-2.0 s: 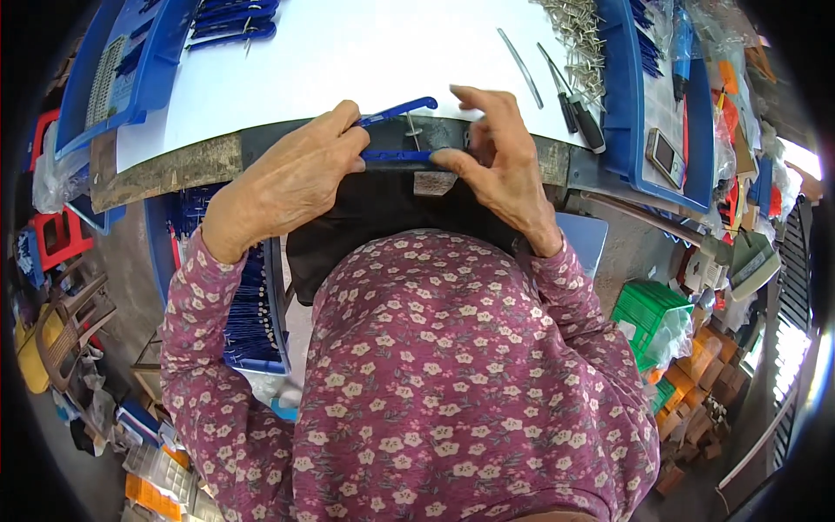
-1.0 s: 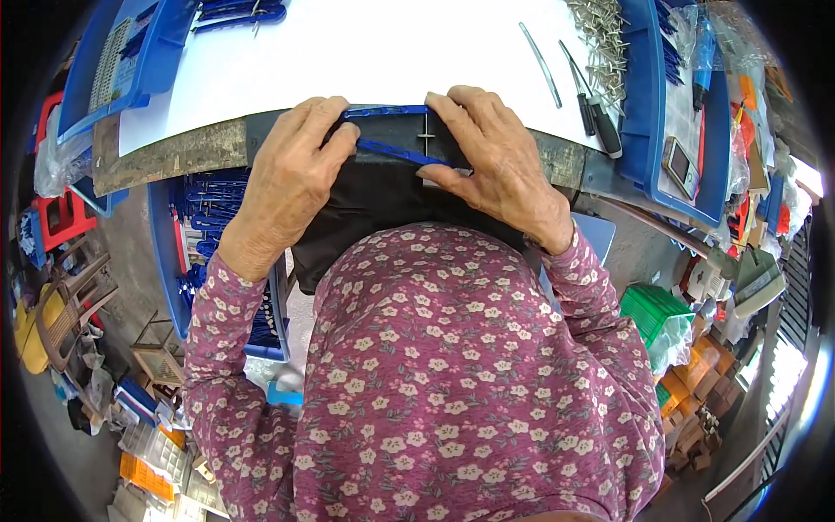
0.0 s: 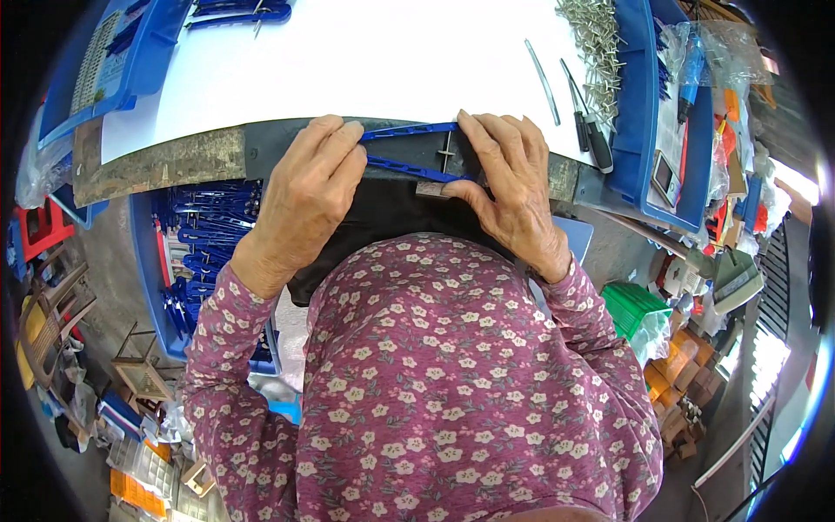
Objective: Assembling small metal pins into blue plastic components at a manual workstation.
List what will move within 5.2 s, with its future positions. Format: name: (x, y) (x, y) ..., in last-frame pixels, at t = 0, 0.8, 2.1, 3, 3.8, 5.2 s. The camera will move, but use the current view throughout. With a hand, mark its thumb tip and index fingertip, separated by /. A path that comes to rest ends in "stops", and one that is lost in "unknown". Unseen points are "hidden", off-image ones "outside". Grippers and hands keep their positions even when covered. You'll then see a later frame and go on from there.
blue two-arm plastic assembly with metal pin: (414, 149) (329, 159) (285, 167) (405, 162) (397, 178) (376, 157)
left hand: (346, 168)/(354, 151) (251, 185)/(261, 167) (212, 202)/(223, 185) (334, 177)/(346, 156) (338, 190)/(337, 169) (301, 168)/(317, 149)
right hand: (452, 190)/(466, 116) (371, 201)/(370, 121) (378, 193)/(374, 124) (455, 204)/(452, 137) (453, 219)/(449, 158) (424, 188)/(421, 130)

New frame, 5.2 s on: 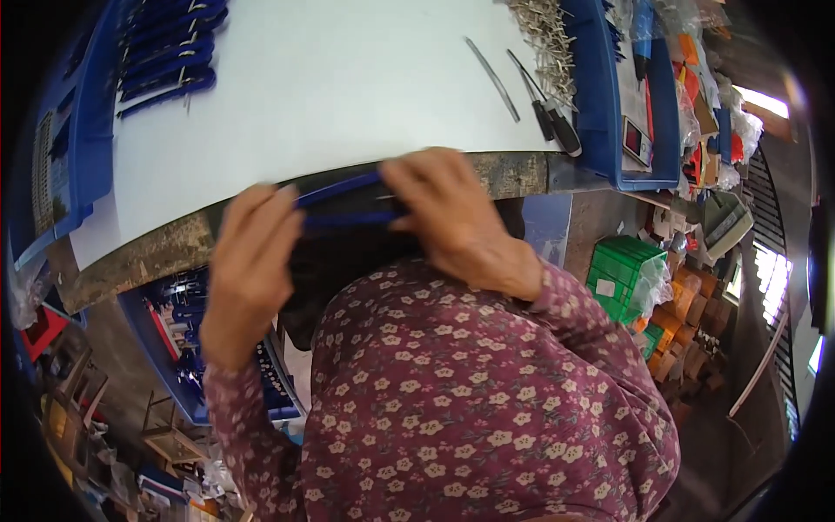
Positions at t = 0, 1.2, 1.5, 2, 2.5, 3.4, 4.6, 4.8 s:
blue two-arm plastic assembly with metal pin: (347, 205) (271, 222) (371, 193) (320, 203) (359, 196) (354, 194) (232, 229) (330, 209)
left hand: (276, 232)/(287, 212) (206, 268)/(214, 249) (304, 229)/(314, 205) (254, 242)/(259, 220) (297, 229)/(302, 208) (298, 225)/(302, 208) (190, 256)/(192, 241) (271, 239)/(270, 227)
right hand: (401, 221)/(385, 167) (332, 224)/(308, 187) (419, 208)/(405, 167) (376, 206)/(357, 168) (461, 115)/(415, 106) (416, 205)/(403, 160) (297, 224)/(278, 196) (386, 211)/(374, 180)

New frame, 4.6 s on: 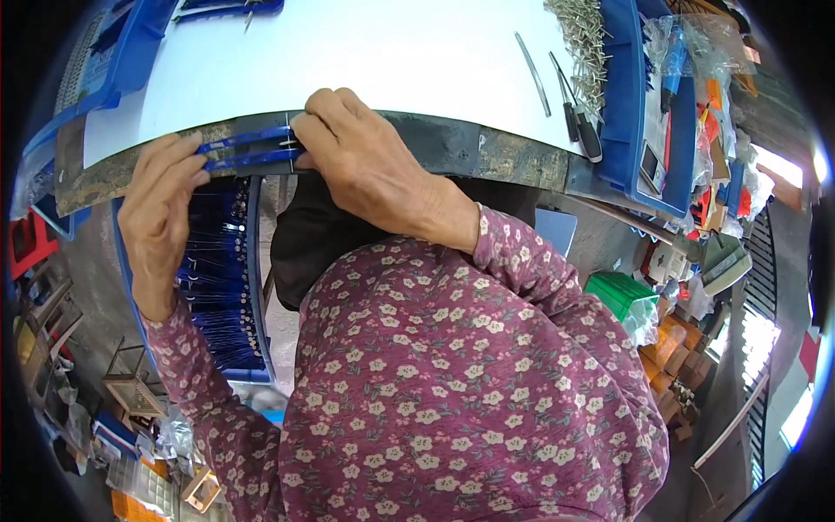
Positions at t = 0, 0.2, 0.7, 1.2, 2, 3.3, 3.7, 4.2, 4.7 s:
blue two-arm plastic assembly with metal pin: (250, 149) (356, 147) (378, 142) (330, 145) (283, 142) (344, 164) (389, 152) (357, 147) (404, 139)
left hand: (198, 168)/(206, 151) (288, 165)/(293, 149) (309, 150)/(322, 134) (256, 160)/(266, 142) (222, 160)/(226, 148) (333, 216)/(331, 203) (348, 174)/(340, 172) (308, 146)/(291, 149) (348, 165)/(354, 148)
right hand: (316, 161)/(307, 125) (408, 166)/(406, 128) (431, 159)/(426, 127) (383, 158)/(378, 129) (341, 149)/(334, 127) (384, 120)/(356, 98) (443, 143)/(431, 118) (411, 152)/(406, 130) (449, 136)/(453, 103)

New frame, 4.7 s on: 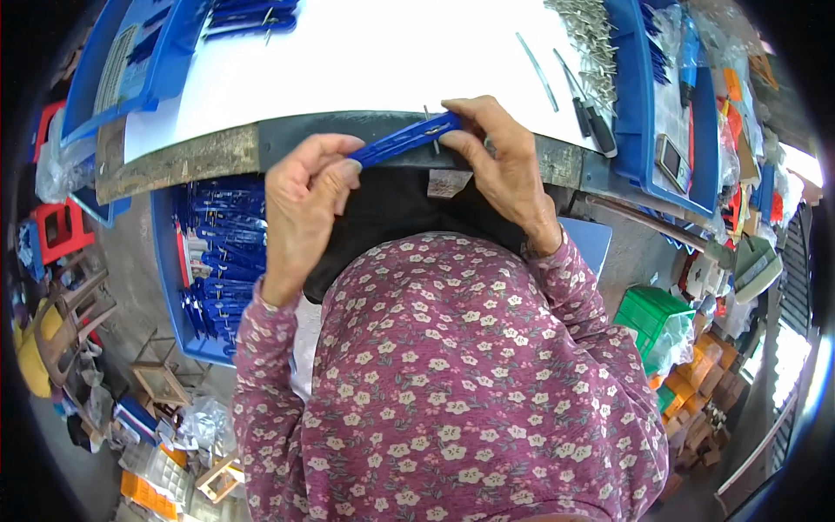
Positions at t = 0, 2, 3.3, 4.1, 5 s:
blue two-arm plastic assembly with metal pin: (404, 138) (468, 68) (459, 70) (472, 74) (466, 75)
left hand: (353, 163)/(359, 148) (469, 112)/(465, 102) (464, 112)/(461, 102) (467, 113)/(465, 111) (464, 116)/(463, 114)
right hand: (449, 134)/(450, 102) (479, 24)/(466, 24) (466, 34)/(453, 43) (473, 54)/(477, 31) (490, 48)/(471, 52)

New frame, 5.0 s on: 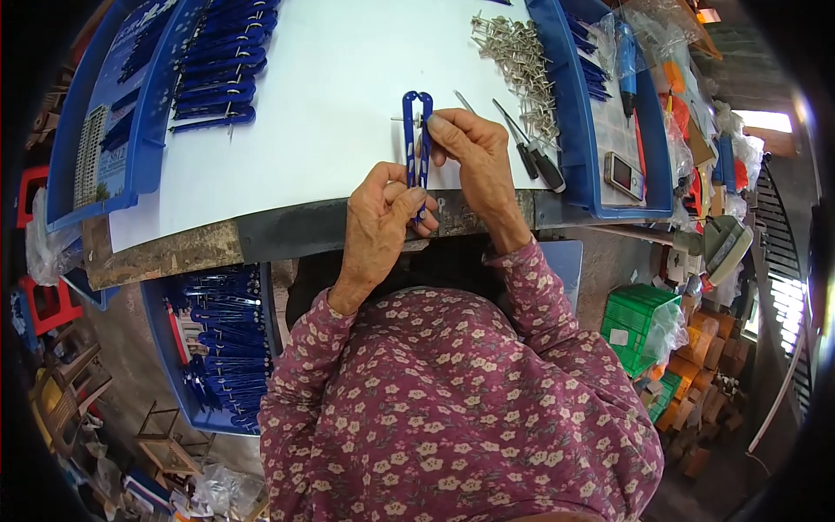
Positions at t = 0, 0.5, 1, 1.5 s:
blue two-arm plastic assembly with metal pin: (417, 149) (427, 150) (456, 200) (485, 150)
left hand: (420, 188)/(419, 185) (417, 194)/(410, 170) (394, 134)/(397, 138) (464, 183)/(475, 175)
right hand: (435, 119)/(420, 124) (439, 127)/(438, 127) (466, 186)/(458, 188) (520, 124)/(500, 121)

